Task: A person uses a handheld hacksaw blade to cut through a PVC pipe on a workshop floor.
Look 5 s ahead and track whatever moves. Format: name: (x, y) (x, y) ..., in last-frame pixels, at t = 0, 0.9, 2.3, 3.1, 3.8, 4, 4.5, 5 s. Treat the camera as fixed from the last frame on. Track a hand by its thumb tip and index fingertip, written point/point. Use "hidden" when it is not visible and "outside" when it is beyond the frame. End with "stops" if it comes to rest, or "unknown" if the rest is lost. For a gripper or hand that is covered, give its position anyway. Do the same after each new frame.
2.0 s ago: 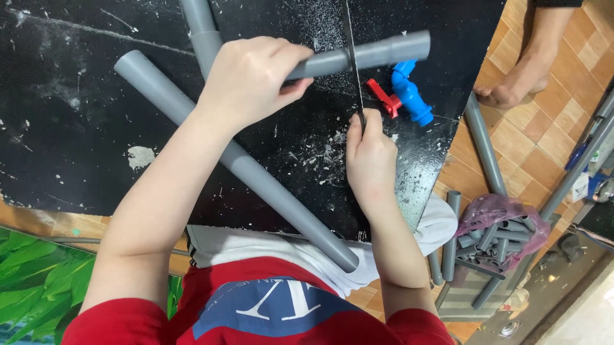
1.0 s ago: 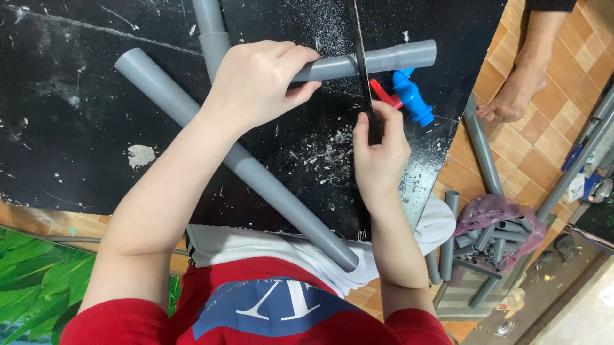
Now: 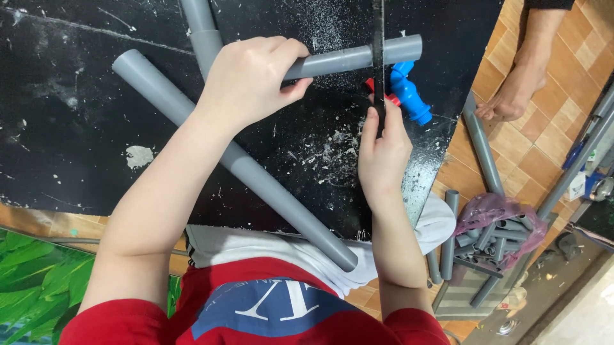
hacksaw blade with black handle: (378, 63) (418, 57) (419, 59) (374, 62) (375, 63) (377, 62) (359, 60) (354, 59)
left hand: (301, 72)/(298, 56) (302, 73)/(288, 50) (293, 69)/(280, 52) (298, 68)/(281, 59) (295, 73)/(290, 52) (295, 71)/(290, 52) (298, 70)/(297, 53) (303, 66)/(300, 52)
right hand: (374, 114)/(376, 97) (382, 113)/(379, 100) (395, 106)/(381, 108) (372, 115)/(385, 92) (374, 115)/(386, 97) (375, 116)/(385, 99) (364, 119)/(359, 101) (356, 124)/(353, 105)

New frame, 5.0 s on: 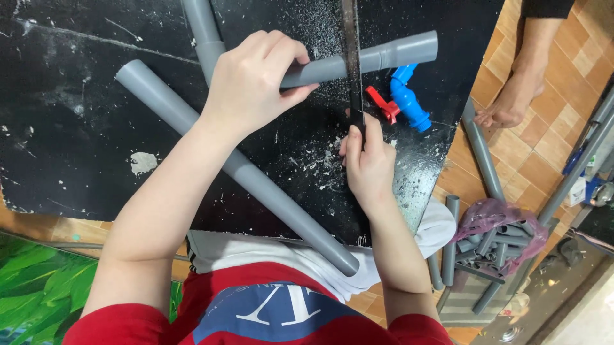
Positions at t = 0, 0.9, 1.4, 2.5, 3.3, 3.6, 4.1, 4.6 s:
short grey PVC pipe with flared end: (342, 66) (332, 68) (336, 68) (338, 73) (333, 74) (332, 72) (331, 74) (327, 72)
hacksaw blade with black handle: (353, 65) (350, 64) (349, 61) (377, 58) (343, 65) (347, 65) (342, 66) (342, 62)
left hand: (304, 73)/(300, 59) (306, 73)/(288, 66) (298, 75)/(289, 68) (300, 77)/(289, 70) (299, 91)/(286, 87) (311, 85)/(296, 66) (302, 82)/(290, 74) (299, 78)/(288, 73)

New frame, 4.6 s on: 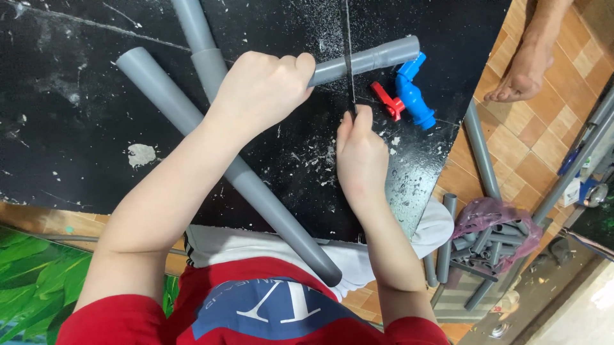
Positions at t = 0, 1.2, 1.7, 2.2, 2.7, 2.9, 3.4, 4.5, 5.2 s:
short grey PVC pipe with flared end: (333, 69) (347, 76) (337, 69) (339, 70) (341, 72) (341, 71) (343, 70) (336, 65) (325, 47)
left hand: (305, 74)/(294, 68) (318, 82)/(298, 74) (310, 76)/(295, 71) (311, 77)/(295, 71) (309, 80)/(295, 74) (315, 83)/(296, 74) (310, 77)/(297, 70) (320, 74)/(295, 64) (310, 61)/(285, 53)

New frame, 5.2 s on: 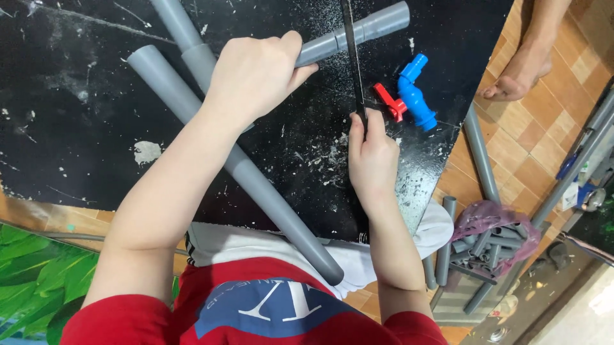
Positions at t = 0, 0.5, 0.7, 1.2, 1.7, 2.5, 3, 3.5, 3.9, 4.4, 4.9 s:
short grey PVC pipe with flared end: (324, 46) (325, 49) (325, 49) (333, 67) stops
hacksaw blade with black handle: (354, 59) (343, 61) (342, 63) (350, 62) (348, 63) (346, 63) (346, 63) (347, 62) (347, 63) (347, 63) (352, 64)
left hand: (309, 60)/(284, 51) (309, 62)/(285, 53) (307, 62)/(285, 53) (309, 75)/(292, 65) (316, 73)/(292, 63) stops

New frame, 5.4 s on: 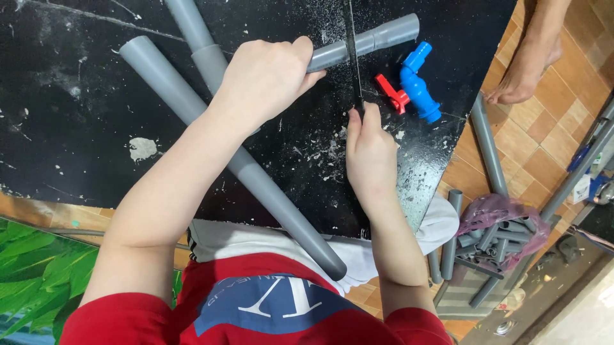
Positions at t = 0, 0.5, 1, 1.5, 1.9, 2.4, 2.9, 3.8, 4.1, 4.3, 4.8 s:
short grey PVC pipe with flared end: (333, 54) (328, 40) (326, 40) (327, 41) (328, 41) (327, 44) (326, 44) (321, 42) (318, 43) (318, 45) (315, 39)
hacksaw blade with black handle: (353, 55) (349, 58) (349, 60) (348, 60) (349, 58) (428, 40) (368, 50) (342, 44) (337, 41) (336, 41) (343, 72)
left hand: (317, 67)/(294, 57) (315, 55)/(290, 48) (312, 53)/(285, 44) (312, 55)/(287, 46) (314, 54)/(288, 46) (314, 57)/(289, 48) (313, 56)/(288, 48) (312, 55)/(286, 49) (308, 58)/(282, 50) (308, 60)/(280, 51) (308, 54)/(282, 46)
right hand: (355, 117)/(361, 108) (355, 120)/(361, 113) (357, 126)/(365, 121) (354, 132)/(361, 127) (357, 130)/(365, 123) (392, 125)/(374, 121) (364, 116)/(382, 104) (350, 118)/(362, 98) (342, 125)/(356, 106) (341, 129)/(353, 108) (351, 166)/(357, 146)

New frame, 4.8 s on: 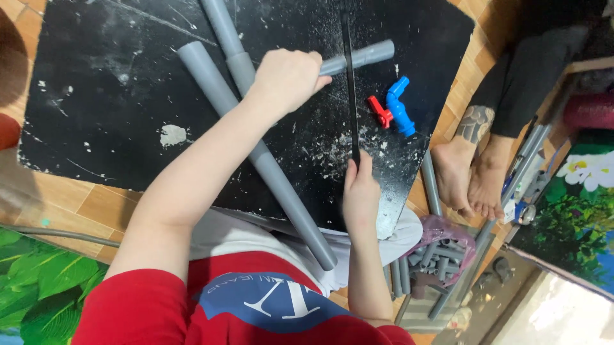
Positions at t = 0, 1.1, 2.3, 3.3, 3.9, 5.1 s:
hacksaw blade with black handle: (351, 92) (363, 74) (353, 77) (351, 77) (353, 73) (369, 179)
right hand: (352, 165)/(357, 150) (362, 115)/(360, 103) (353, 107)/(360, 104) (351, 109)/(360, 111) (350, 121)/(357, 127) (387, 245)/(388, 240)

